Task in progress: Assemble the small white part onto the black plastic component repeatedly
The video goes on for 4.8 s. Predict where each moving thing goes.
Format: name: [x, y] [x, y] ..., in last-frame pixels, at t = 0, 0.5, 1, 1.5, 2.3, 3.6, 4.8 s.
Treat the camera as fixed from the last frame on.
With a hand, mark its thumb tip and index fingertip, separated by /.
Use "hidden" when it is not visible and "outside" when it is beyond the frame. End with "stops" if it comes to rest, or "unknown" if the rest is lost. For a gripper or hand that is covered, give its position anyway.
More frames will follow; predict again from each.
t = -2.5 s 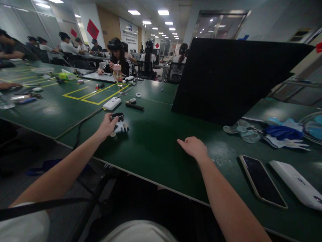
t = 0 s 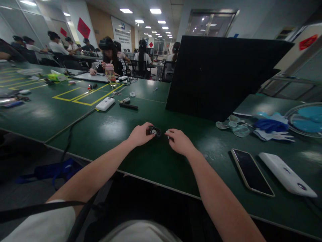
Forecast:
black plastic housing: [154, 131] [156, 133] [157, 134] [154, 134] [156, 136] [119, 123] [137, 119]
white plastic part with shaft: [167, 133] [171, 136] [170, 131] [157, 134] [163, 135] [126, 126] hidden
left hand: [154, 135]/[153, 127] [155, 136]/[154, 128] [156, 137]/[156, 128] [157, 140]/[157, 132] [158, 142]/[157, 133] [122, 128]/[124, 119] [141, 121]/[136, 115]
right hand: [171, 140]/[166, 134] [169, 136]/[173, 138] [170, 132]/[170, 130] [161, 137]/[158, 134] [165, 134]/[164, 135] [170, 136]/[175, 144] [172, 134]/[176, 142]

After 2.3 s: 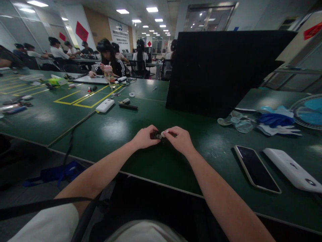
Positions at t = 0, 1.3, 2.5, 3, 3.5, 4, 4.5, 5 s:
black plastic housing: [156, 135] [120, 124] [138, 119] [177, 137] [151, 125] [155, 132] [157, 136] [157, 132]
small white round gear: [158, 136] hidden hidden hidden [166, 139] [166, 132] [159, 136] [157, 133]
white plastic part with shaft: [164, 134] [127, 127] hidden hidden hidden hidden hidden [173, 136]
left hand: [159, 141]/[158, 133] [123, 129]/[124, 120] [141, 121]/[136, 115] [180, 140]/[179, 131] [151, 129]/[149, 121] [154, 136]/[155, 127] [157, 140]/[159, 131] [156, 136]/[156, 128]
right hand: [166, 133]/[165, 134] [171, 135]/[176, 143] [173, 133]/[177, 141] [193, 118]/[188, 131] [163, 140]/[163, 137] [168, 133]/[165, 129] [169, 130]/[166, 127] [174, 139]/[172, 134]

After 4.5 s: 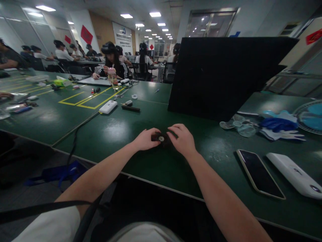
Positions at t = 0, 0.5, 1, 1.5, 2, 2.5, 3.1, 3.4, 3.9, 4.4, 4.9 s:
black plastic housing: [159, 138] [159, 134] [157, 137] [158, 138] [159, 137] [139, 131] [103, 119] [109, 119] [165, 132] [165, 127] [156, 132]
small white round gear: [162, 138] [159, 135] [160, 138] [161, 139] [161, 139] [141, 132] [112, 134] [112, 134] [112, 134] [112, 134] [168, 146]
white plastic part with shaft: hidden [175, 139] [167, 139] [166, 140] [167, 139] [148, 134] [121, 129] [121, 129] [121, 129] [121, 129] [139, 130]
left hand: [159, 142]/[161, 133] [158, 138]/[158, 130] [160, 142]/[160, 133] [161, 143]/[161, 134] [161, 143]/[161, 134] [141, 136]/[142, 127] [105, 125]/[101, 115] [111, 119]/[107, 115] [167, 137]/[165, 128] [165, 131]/[164, 122] [155, 136]/[155, 126]
right hand: [171, 133]/[169, 129] [176, 142]/[174, 137] [169, 141]/[167, 136] [169, 139]/[166, 136] [177, 135]/[180, 139] [176, 139]/[180, 138] [176, 139]/[180, 138] [176, 139]/[180, 138] [197, 121]/[193, 132] [185, 128]/[185, 134] [166, 147]/[166, 146]

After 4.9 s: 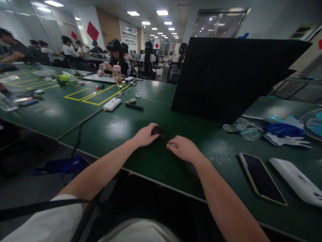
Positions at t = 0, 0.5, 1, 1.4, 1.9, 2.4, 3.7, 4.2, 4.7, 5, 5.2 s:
black plastic housing: [158, 131] [161, 135] [159, 132] [160, 133] [159, 135] [159, 135] [151, 133] [112, 122] [113, 115] [137, 118] [155, 124]
small white round gear: [170, 146] [163, 137] [159, 134] [159, 133] [160, 135] [161, 138] [155, 135] [134, 134] [115, 133] stops
white plastic part with shaft: [141, 128] [158, 131] [173, 133] [174, 134] [174, 136] [166, 136] [160, 135] [119, 123] [126, 120] stops
left hand: [157, 135]/[158, 125] [162, 140]/[164, 131] [159, 136]/[159, 128] [159, 135]/[158, 128] [159, 139]/[160, 130] [162, 142]/[161, 133] [153, 137]/[154, 129] [111, 126]/[116, 119] [114, 115]/[109, 111] [139, 118]/[136, 114] [157, 127]/[156, 121]
right hand: [168, 146]/[167, 145] [166, 136]/[164, 136] [178, 135]/[176, 128] [168, 139]/[165, 133] [173, 137]/[173, 136] [165, 137]/[162, 133] [177, 139]/[179, 139] [177, 139]/[179, 138] [177, 139]/[179, 139] [177, 139]/[179, 139] [182, 134]/[183, 137]

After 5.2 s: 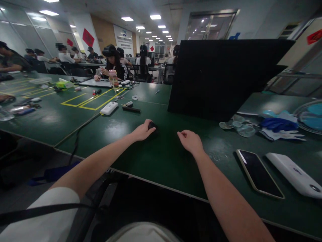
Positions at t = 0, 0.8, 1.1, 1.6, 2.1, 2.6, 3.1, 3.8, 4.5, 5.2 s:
black plastic housing: [152, 126] [151, 126] [159, 134] [158, 137] [158, 135] [156, 136] [156, 136] [154, 136] [107, 123] [127, 117]
small white round gear: [113, 137] [113, 137] [167, 141] [162, 140] [158, 136] [159, 138] [159, 138] [156, 138] [118, 131] [118, 131]
white plastic part with shaft: [123, 123] [123, 123] [134, 127] [154, 132] [177, 139] [164, 136] [164, 137] [160, 136] [179, 151] [179, 151]
left hand: [154, 128]/[152, 123] [153, 127]/[151, 122] [157, 139]/[159, 130] [161, 144]/[162, 135] [157, 139]/[158, 131] [159, 141]/[158, 133] [159, 142]/[158, 134] [156, 141]/[156, 132] [109, 128]/[108, 119] [127, 118]/[123, 114]
right hand: [179, 134]/[180, 137] [162, 154]/[161, 147] [166, 144]/[163, 141] [166, 139]/[163, 136] [179, 141]/[174, 136] [166, 135]/[165, 134] [173, 130]/[172, 136] [176, 137]/[180, 140] stops

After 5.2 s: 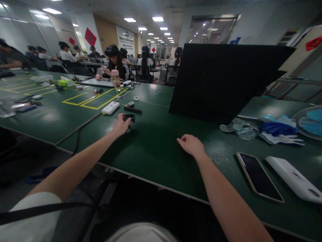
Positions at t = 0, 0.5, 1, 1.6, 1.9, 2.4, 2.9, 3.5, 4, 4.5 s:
black plastic housing: [129, 118] [185, 147] [162, 123] [161, 138] [160, 138] [161, 137] [163, 139] [161, 139] [162, 139] [119, 129]
small white round gear: [120, 131] [120, 131] [120, 131] [172, 138] [164, 140] [163, 138] [164, 141] [164, 141] [164, 140] hidden
white plastic part with shaft: [183, 152] [183, 152] [183, 152] [183, 152] [183, 152] [183, 152] [176, 135] [168, 139] [168, 139] [124, 130]
left hand: [130, 119]/[126, 115] [188, 152]/[187, 143] [162, 125]/[161, 122] [160, 142]/[162, 132] [163, 145]/[164, 135] [162, 143]/[162, 133] [163, 145]/[163, 135] [164, 146]/[162, 137] [162, 145]/[162, 136] [118, 134]/[125, 127]
right hand: [178, 140]/[181, 143] [201, 123]/[193, 135] [178, 135]/[178, 137] [173, 137]/[171, 138] [166, 139]/[164, 140] [184, 140]/[183, 137] [175, 139]/[173, 138] [171, 137]/[178, 143] [176, 140]/[182, 148] [176, 141]/[182, 149]

